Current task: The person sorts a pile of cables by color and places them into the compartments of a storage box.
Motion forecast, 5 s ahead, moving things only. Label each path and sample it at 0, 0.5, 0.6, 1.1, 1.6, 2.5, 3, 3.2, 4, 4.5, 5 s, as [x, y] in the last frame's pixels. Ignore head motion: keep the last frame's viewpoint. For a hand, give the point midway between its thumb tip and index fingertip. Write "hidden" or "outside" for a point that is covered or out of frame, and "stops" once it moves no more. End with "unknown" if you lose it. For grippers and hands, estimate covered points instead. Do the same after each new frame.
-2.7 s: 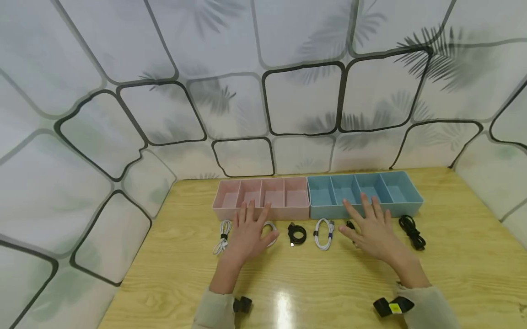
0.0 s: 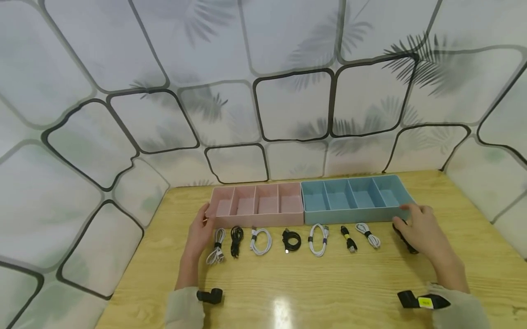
black bundled cable: [405, 239] [404, 236] [405, 236] [403, 234] [400, 233] [379, 219] [351, 217] [342, 214] [315, 201] [304, 198] [301, 194]
right hand: [396, 212] [401, 224] [400, 226] [394, 229] [394, 228] [377, 210] [350, 209] [341, 206] [313, 194] [303, 190] [299, 187]

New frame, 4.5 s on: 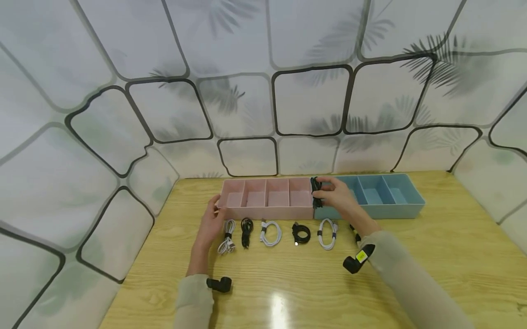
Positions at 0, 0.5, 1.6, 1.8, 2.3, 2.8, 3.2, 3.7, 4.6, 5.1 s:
black bundled cable: [316, 193] [312, 189] [308, 188] [310, 188] [309, 189] [308, 190] [306, 191] [295, 197] stops

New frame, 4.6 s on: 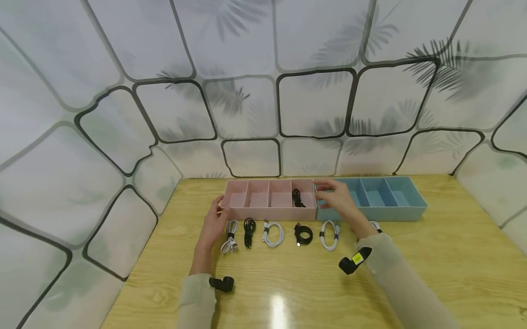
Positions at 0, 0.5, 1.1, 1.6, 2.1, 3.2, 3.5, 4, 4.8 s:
right hand: [315, 187] [320, 190] [318, 194] [316, 199] [312, 208] [306, 221] [304, 226] [303, 231] [308, 239]

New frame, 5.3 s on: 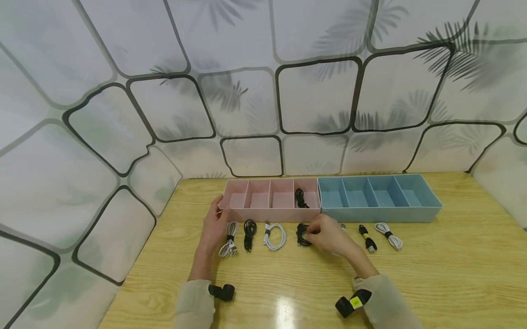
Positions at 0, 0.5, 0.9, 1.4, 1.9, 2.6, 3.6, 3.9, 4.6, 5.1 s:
black ring-coiled cable: [305, 235] [306, 232] [308, 231] [308, 229] [307, 226] [301, 221] [290, 199] [286, 197] stops
right hand: [306, 236] [308, 229] [311, 227] [311, 226] [311, 223] [306, 218] [294, 199] [291, 196] [286, 195] [286, 194]

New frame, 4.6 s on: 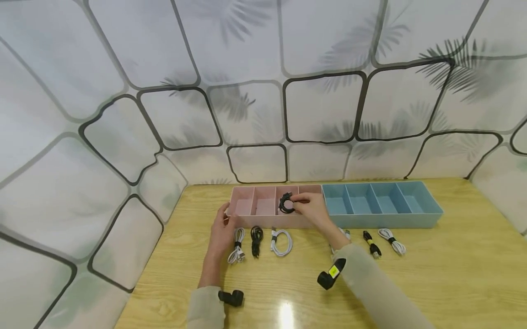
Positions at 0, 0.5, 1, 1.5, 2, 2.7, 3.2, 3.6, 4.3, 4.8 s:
right hand: [292, 202] [292, 200] [293, 197] [293, 198] [296, 198] [316, 198] [332, 205] [341, 201] [352, 200] [354, 202]

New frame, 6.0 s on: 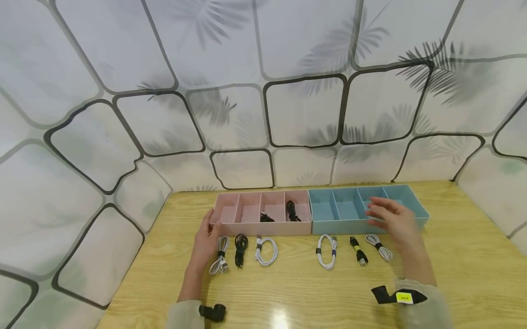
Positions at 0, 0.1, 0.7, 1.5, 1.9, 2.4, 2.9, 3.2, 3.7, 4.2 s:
right hand: [369, 202] [376, 201] [384, 202] [389, 202] stops

